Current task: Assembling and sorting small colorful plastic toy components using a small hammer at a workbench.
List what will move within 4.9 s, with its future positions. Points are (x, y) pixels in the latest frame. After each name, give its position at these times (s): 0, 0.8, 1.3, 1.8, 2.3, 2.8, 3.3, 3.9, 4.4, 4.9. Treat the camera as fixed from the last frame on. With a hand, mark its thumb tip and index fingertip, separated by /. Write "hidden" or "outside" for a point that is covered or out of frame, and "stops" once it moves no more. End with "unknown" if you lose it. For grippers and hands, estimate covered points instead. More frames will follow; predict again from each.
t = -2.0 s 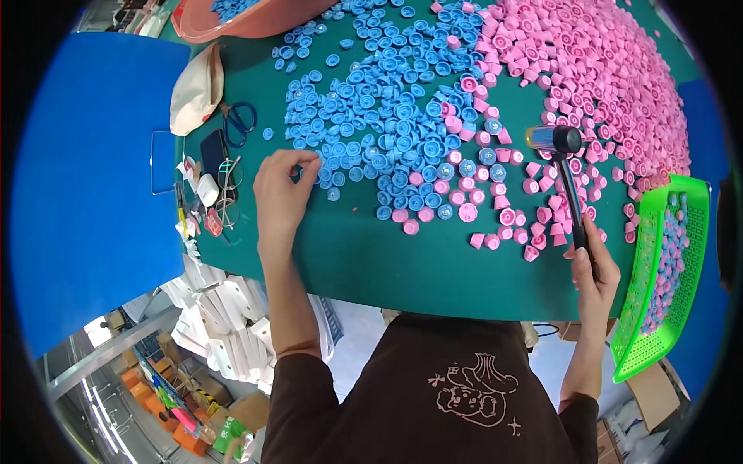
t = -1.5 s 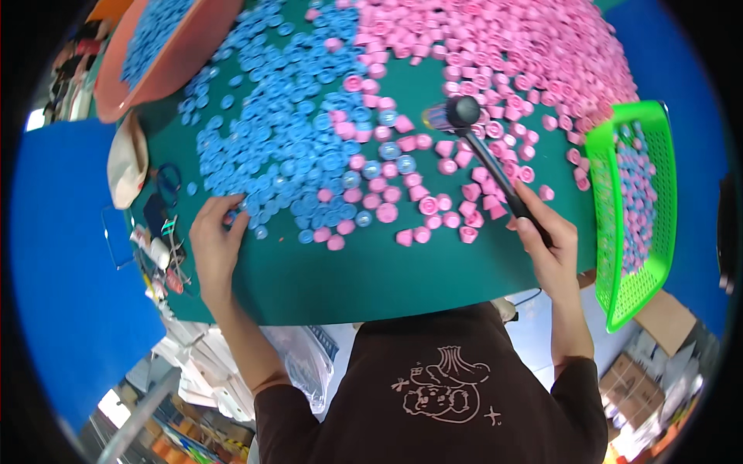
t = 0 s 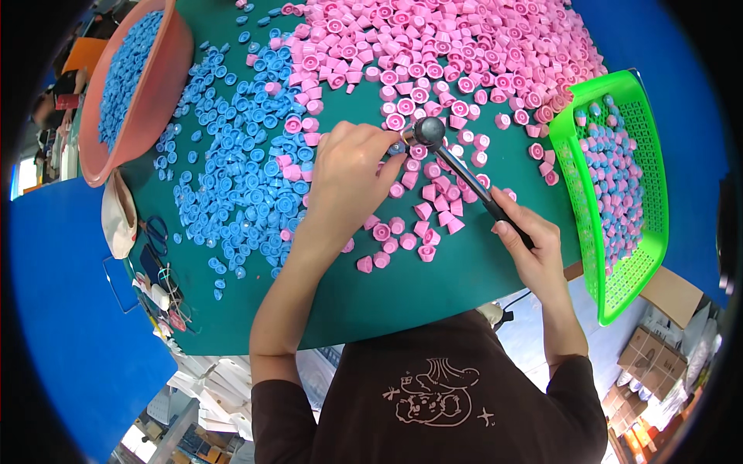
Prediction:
small black-handled mallet: (467, 176) (483, 128) (485, 137) (487, 146) (494, 147) (486, 143) (479, 154) (474, 157) (464, 156) (491, 127)
blue toy cap: hidden hidden hidden hidden hidden (365, 108) (391, 120) stops
left hand: (397, 160)/(394, 141) (261, 101)/(255, 95) (253, 52)/(245, 50) (261, 57)/(248, 62) (252, 79)/(240, 74) (365, 119)/(361, 96) (396, 128)/(387, 114) (400, 132)/(392, 115) (341, 111)/(328, 96) (208, 124)/(203, 121)
right hand: (496, 226)/(493, 190) (507, 193)/(506, 153) unknown

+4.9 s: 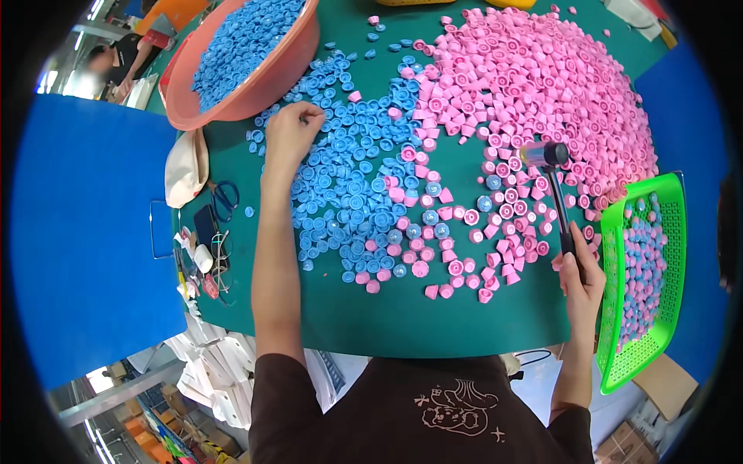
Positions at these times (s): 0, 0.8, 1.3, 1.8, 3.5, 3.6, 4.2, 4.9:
small black-handled mallet: (561, 205) (561, 217) (554, 219) (542, 208) (563, 218) (559, 219) (547, 248) (575, 258)
blue toy cap: hidden (382, 133) (503, 168) stops
blue toy cap: hidden hidden hidden hidden (292, 179) (305, 171) (505, 211) (507, 212)
left hand: (320, 118)/(314, 114) (384, 145)/(374, 128) (500, 175)/(500, 161) (468, 154)/(461, 130) (291, 182)/(282, 172) (315, 182)/(305, 167) (498, 219)/(502, 201) (536, 442)/(543, 435)
right hand: (565, 257)/(571, 224) (563, 264)/(571, 233) (559, 262)/(567, 233) (559, 256)/(564, 221) (567, 268)/(573, 238) (565, 268)/(572, 238) (554, 291)/(561, 262) (563, 308)/(578, 279)

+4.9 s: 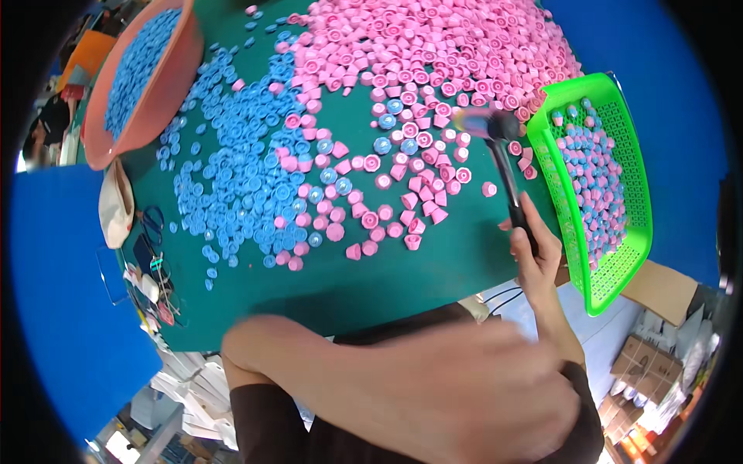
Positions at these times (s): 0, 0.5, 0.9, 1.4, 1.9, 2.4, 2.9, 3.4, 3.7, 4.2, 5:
small black-handled mallet: (507, 176) (459, 249) stops
blue toy cap: (387, 121) (387, 121) (387, 121) (387, 121) (387, 121) (387, 121) (387, 121) (515, 146) hidden hidden hidden
blue toy cap: (395, 106) (395, 106) (395, 106) (395, 106) (395, 106) (395, 106) (397, 108) (528, 159) hidden hidden hidden
blue and pink toy cupcake: (325, 146) (325, 146) (325, 146) (325, 146) (325, 146) (329, 141) (365, 135) (364, 118) (585, 145) hidden hidden
blue and pink toy cupcake: (316, 195) (316, 195) (316, 195) (300, 182) (284, 170) hidden hidden hidden hidden hidden hidden
left hand: (513, 395)/(519, 384) outside (310, 207)/(305, 193) (330, 194)/(326, 173) (310, 165)/(313, 156) (332, 149)/(325, 135) (381, 138)/(374, 125) (388, 121)/(382, 110) (585, 128)/(583, 133) (415, 280)/(410, 239) (303, 150)/(294, 129)
right hand: (511, 233)/(518, 198) (481, 239)/(476, 222) (354, 188)/(337, 168) (423, 137)/(422, 142) (419, 161)/(423, 145) (391, 157)/(393, 142) (403, 117)/(402, 105) (514, 159)/(527, 142) (605, 212)/(627, 198) (474, 204)/(473, 181) (460, 177)/(461, 164)

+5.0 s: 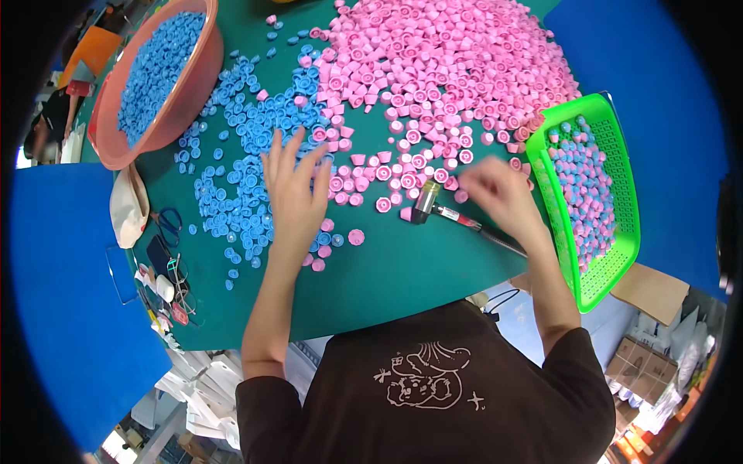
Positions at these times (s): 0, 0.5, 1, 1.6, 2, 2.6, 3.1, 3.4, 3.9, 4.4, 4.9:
small black-handled mallet: (469, 223) (465, 237) (468, 239) (471, 240) (536, 205) (450, 215) (442, 223) (439, 222) (454, 207) (471, 195) (465, 189)
blue toy cap: (338, 240) (338, 240) (348, 239) (347, 239) (349, 241) (382, 205) stops
left hand: (326, 165)/(318, 145) (331, 253)/(326, 242) (344, 251)/(340, 239) (327, 220)/(324, 210) (346, 252)/(343, 237) (382, 214)/(376, 202) (388, 216)/(381, 202) (385, 217)/(378, 201) (306, 210)/(300, 203) (286, 184)/(276, 176) (263, 158)/(250, 141)
right hand: (464, 191)/(465, 180) (470, 244)/(466, 230) (411, 218)/(404, 207) (508, 256)/(512, 239) (512, 249)/(499, 222) (474, 252)/(472, 220) (468, 256)/(465, 226) (468, 257)/(464, 227) (478, 244)/(474, 213) (487, 234)/(486, 204) (483, 225)/(481, 196)

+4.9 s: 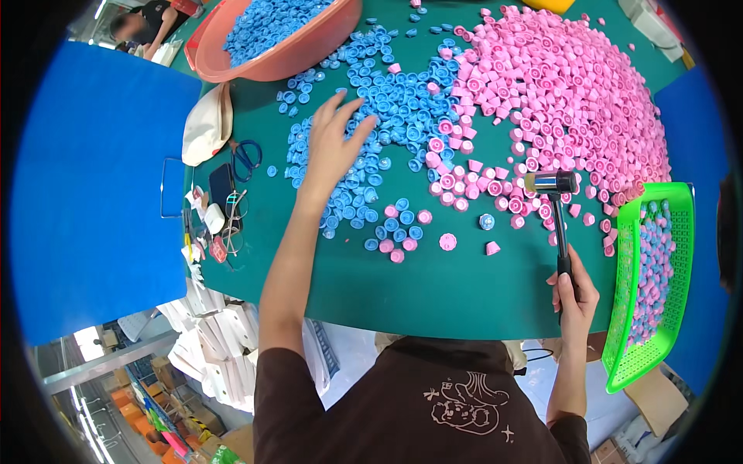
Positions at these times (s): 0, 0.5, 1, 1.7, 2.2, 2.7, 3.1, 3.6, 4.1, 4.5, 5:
small black-handled mallet: (561, 232) (559, 225) (553, 220) (565, 231) (555, 241) (549, 236) (579, 214) (563, 219) (568, 223) (571, 225) (579, 229)
blue toy cap: hidden hidden hidden (368, 181) (495, 187) stops
blue toy cap: hidden hidden hidden hidden hidden hidden hidden hidden hidden (406, 191) (509, 189)
left hand: (377, 127)/(368, 105) (363, 201)/(352, 176) (360, 157)/(345, 127) (363, 191)/(359, 175) (485, 198)/(491, 180) (474, 194)/(477, 170) (358, 184)/(356, 175) (361, 176)/(361, 162) (370, 173)/(370, 164) (392, 204)/(396, 188) (494, 195)/(496, 180)
right hand: (563, 273)/(568, 245) (559, 267)/(564, 240) (555, 265)/(560, 237) (564, 277)/(569, 252) (555, 282)/(562, 258) (552, 274)/(561, 243) (574, 259)/(581, 231) (566, 266)/(574, 237) unknown

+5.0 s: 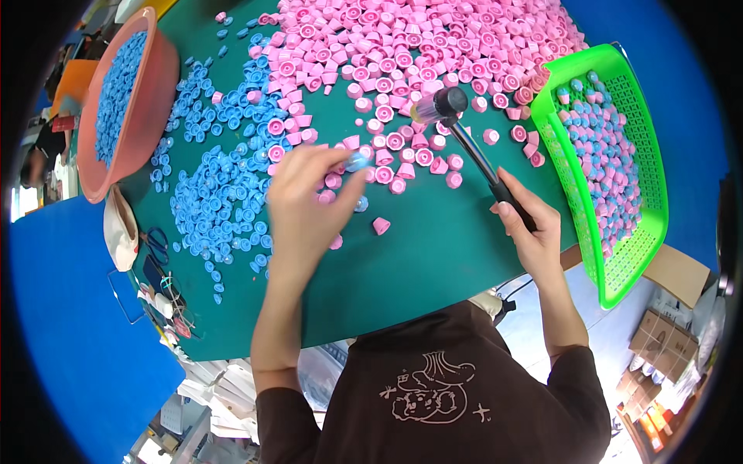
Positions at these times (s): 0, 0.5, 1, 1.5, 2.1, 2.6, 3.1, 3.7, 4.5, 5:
small black-handled mallet: (479, 157) (468, 173) (482, 173) (490, 137) (467, 142) (471, 134) (461, 149) (478, 117) (485, 133) (490, 152)
blue toy cap: (358, 162) (395, 142) (395, 142) (395, 142) (395, 142) (395, 142) (395, 142) (395, 142) (395, 142) hidden
blue toy cap: hidden hidden hidden hidden (245, 147) (365, 119) (383, 115) stops
blue toy cap: hidden hidden hidden hidden hidden hidden hidden hidden (249, 149) (425, 160)
left hand: (355, 172)/(345, 158) (392, 154)/(385, 139) (373, 154)/(360, 135) (212, 192)/(207, 187) (249, 154)/(238, 147) (369, 135)/(360, 112) (387, 129)/(378, 111) (194, 173)/(189, 169) (259, 165)/(248, 148) (420, 170)/(426, 145)
right hand: (498, 207)/(499, 173) (493, 216)/(493, 181) (493, 216)/(491, 177) (504, 188)/(501, 153) (488, 195)/(487, 159) (493, 187)/(493, 150) (488, 193)/(486, 159) (499, 172)/(498, 134) (499, 185)/(502, 147) (507, 201)/(509, 167)

